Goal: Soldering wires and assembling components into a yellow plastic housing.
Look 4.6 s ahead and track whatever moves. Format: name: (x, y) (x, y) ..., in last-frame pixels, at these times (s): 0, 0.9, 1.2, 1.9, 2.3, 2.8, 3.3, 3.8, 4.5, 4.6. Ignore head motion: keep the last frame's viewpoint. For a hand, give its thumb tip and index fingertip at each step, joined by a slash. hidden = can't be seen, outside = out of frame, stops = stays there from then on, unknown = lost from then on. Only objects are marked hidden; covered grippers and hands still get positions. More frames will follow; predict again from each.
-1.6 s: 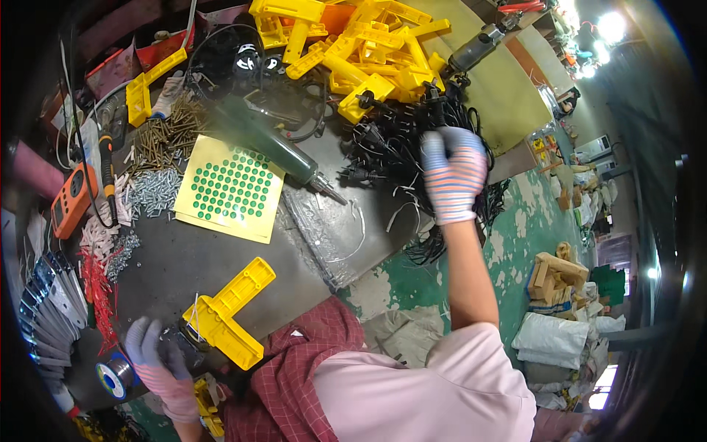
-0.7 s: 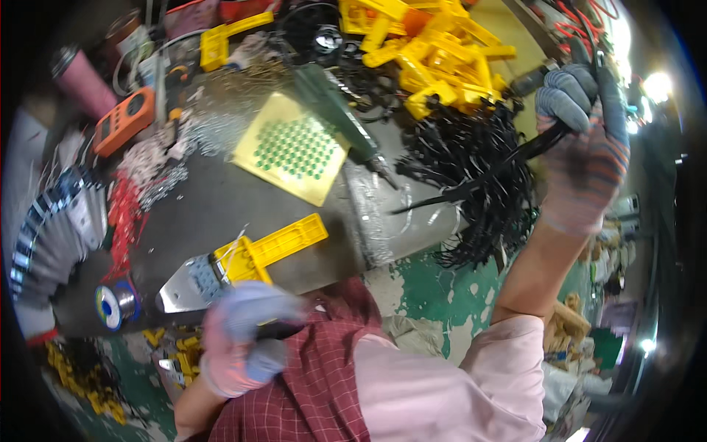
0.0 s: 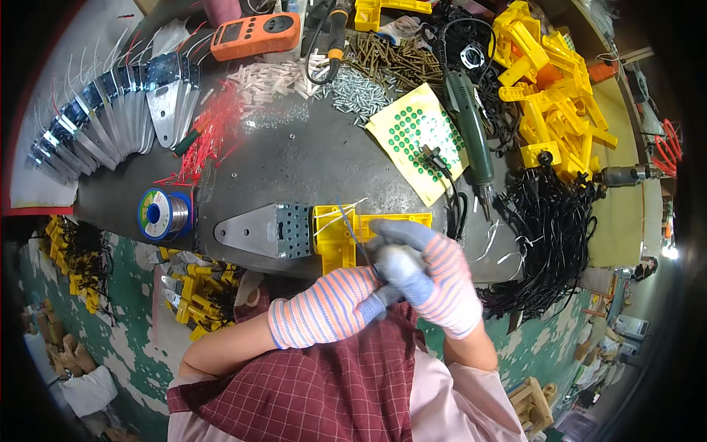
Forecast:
black power cord with plug: (454, 212) (455, 201) (453, 196) (452, 191) (457, 192) (455, 192) (457, 205) (460, 202) (460, 192) (460, 192)
small white insulating sleeve: hidden hidden hidden (325, 201) (344, 213) (340, 212) (356, 237) (373, 261) (401, 255) (402, 259)
left hand: (393, 297)/(392, 294) (335, 191)/(334, 172) (275, 96)/(265, 87) (322, 215)/(311, 204) (339, 231)/(326, 220) (332, 224)/(327, 218) (372, 273)/(384, 265) (358, 207)/(361, 185) (302, 120)/(304, 106) (275, 98)/(276, 86)
right hand: (380, 258)/(382, 233) (381, 232)/(390, 227) (383, 216)/(390, 209) (379, 226)/(387, 217) (388, 228)/(395, 221) (383, 235)/(391, 230) (375, 213)/(372, 194) (372, 227)/(372, 206) (400, 219)/(398, 211) (399, 225)/(398, 216)

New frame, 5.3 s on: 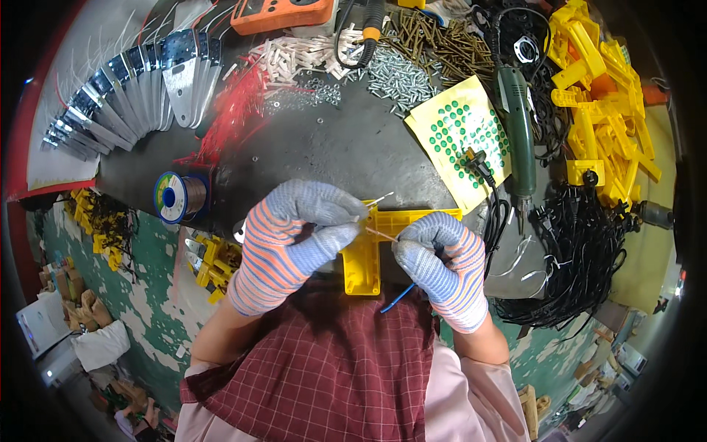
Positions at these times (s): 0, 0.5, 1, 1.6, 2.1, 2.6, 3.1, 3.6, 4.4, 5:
black power cord with plug: (496, 221) (489, 225) (485, 226) (483, 227) (489, 227) (500, 199) (484, 248) (463, 300) (482, 258) (479, 242)
small white insulating sleeve: (360, 222) (363, 231) hidden hidden (391, 204) hidden hidden hidden hidden hidden
left hand: (348, 233)/(346, 220) (351, 242)/(349, 237) (361, 244)/(358, 233) (341, 212)/(343, 200) (376, 208)/(374, 193) (407, 245)/(416, 230) (395, 284)/(408, 259) (425, 279)/(432, 267) (410, 309)/(413, 297) (373, 251)/(379, 234)
right hand: (397, 250)/(399, 244) (381, 248)/(387, 243) (379, 251)/(374, 221) (363, 240)/(370, 212) (391, 245)/(399, 233) (420, 253)/(446, 246) (596, 316)/(582, 303) (456, 275)/(461, 250) (585, 287)/(583, 271) (383, 260)/(381, 243)

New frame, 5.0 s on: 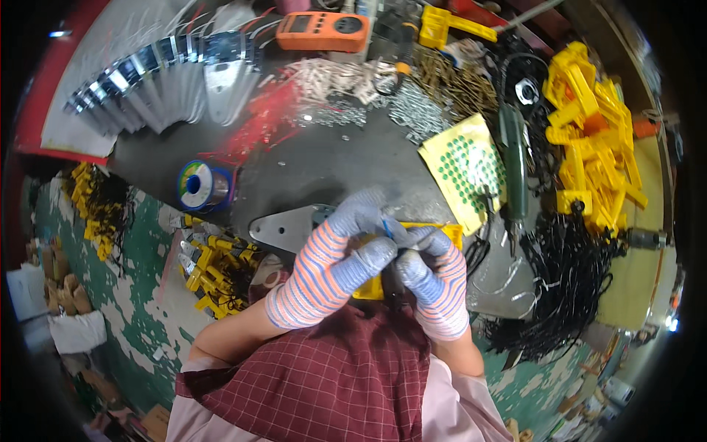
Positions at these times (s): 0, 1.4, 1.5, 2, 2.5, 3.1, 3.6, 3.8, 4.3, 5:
black power cord with plug: (479, 245) (484, 245) (484, 246) (487, 246) (487, 247) (490, 247) (493, 234) (491, 232) (493, 234) (449, 271)
yellow housing with metal plate: (337, 227) (337, 227) (337, 227) (337, 227) (337, 227) (337, 227) (369, 244) (363, 242) (367, 245) (371, 246)
red indicator light with red leads: hidden (404, 226) (411, 217) (407, 245) (409, 231) (398, 277) (398, 264) (418, 268) hidden hidden
left hand: (390, 248)/(395, 236) (369, 230)/(366, 218) (378, 242)/(372, 226) (379, 244)/(382, 236) (391, 259)/(383, 241) (389, 279)/(384, 263) (372, 240)/(373, 221) (365, 273)/(369, 267) (377, 217)/(380, 205) (380, 223)/(378, 212)
right hand: (397, 258)/(394, 246) (401, 231)/(396, 230) (399, 236)/(394, 235) (411, 241)/(407, 237) (401, 257)/(402, 247) (417, 249)/(413, 245) (449, 239)/(446, 241) (470, 240)/(459, 238) (418, 247)/(425, 236) (438, 209)/(442, 203)

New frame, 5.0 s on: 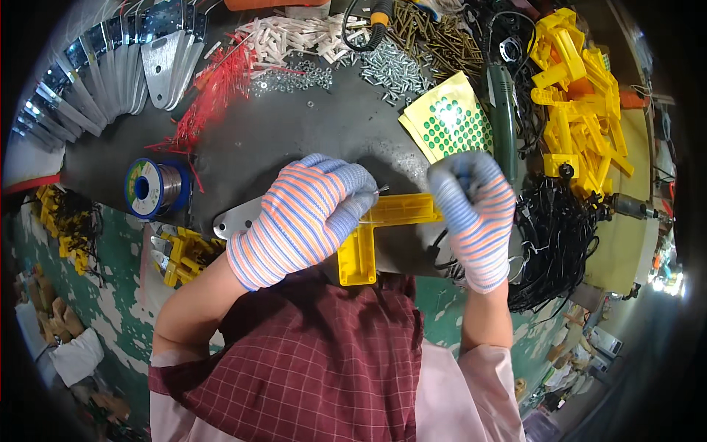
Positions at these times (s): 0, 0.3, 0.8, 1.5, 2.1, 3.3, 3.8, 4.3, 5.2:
black power cord with plug: (446, 252) (492, 218) (491, 211) (482, 210) (481, 214) (481, 218) (485, 222) stops
yellow housing with metal plate: (353, 227) (356, 232) (341, 221) (331, 226) stops
left hand: (363, 201)/(359, 189) (366, 210)/(366, 197) (343, 199)/(340, 186) (352, 202)/(350, 186) (358, 206)/(350, 195) (348, 206)/(348, 194) (355, 190)/(348, 179) (348, 178)/(345, 171) (349, 231)/(350, 216)
right hand: (430, 182)/(433, 174) (387, 206)/(393, 192) (391, 197)/(386, 187) (371, 204)/(373, 190) (376, 210)/(377, 186) (377, 210)/(374, 184) (374, 192)/(376, 177) (391, 254)/(396, 228) (393, 238)/(389, 223)

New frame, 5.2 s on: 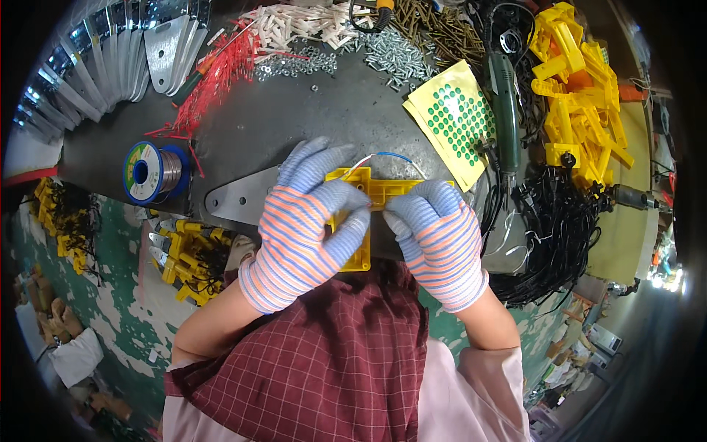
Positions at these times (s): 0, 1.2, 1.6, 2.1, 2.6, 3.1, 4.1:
black power cord with plug: (494, 203) (490, 203) (488, 202) (487, 203) (487, 203) (488, 200) (490, 221)
right hand: (399, 223)/(395, 207) (400, 201)/(397, 190) (378, 214)/(380, 201) (379, 214)/(383, 201) (382, 214)/(377, 189) (389, 212)/(387, 193) (407, 266)/(418, 254)

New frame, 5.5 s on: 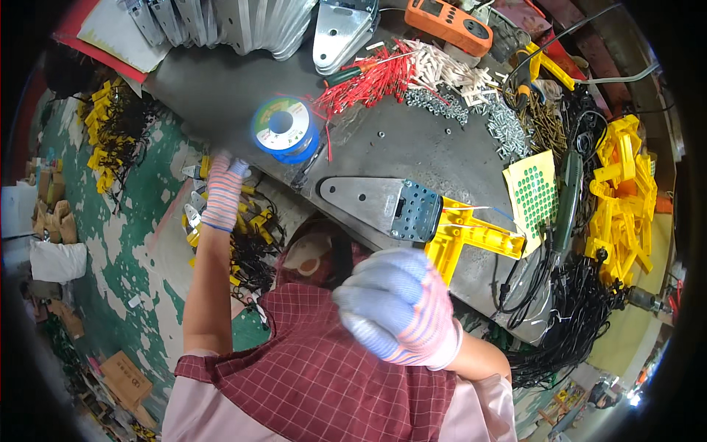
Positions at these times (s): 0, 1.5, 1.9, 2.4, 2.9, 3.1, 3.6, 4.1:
black and orange soldering iron: (525, 80) (525, 80) (580, 109) (587, 260) (584, 256) (584, 258) (593, 280) (575, 283)
left hand: (242, 162)/(231, 150) (377, 239)/(382, 226) (443, 205)/(437, 189) (447, 235)/(456, 224) (450, 234)/(459, 222) (455, 234)/(465, 221) (445, 254)/(452, 240) (447, 249)/(459, 239)
right hand: (345, 313)/(342, 294) (498, 213)/(502, 201) (546, 95)/(562, 75) (591, 278)/(604, 262) (590, 276)/(602, 259) (591, 276)/(601, 261) (604, 308)/(614, 283) (584, 298)/(596, 277)

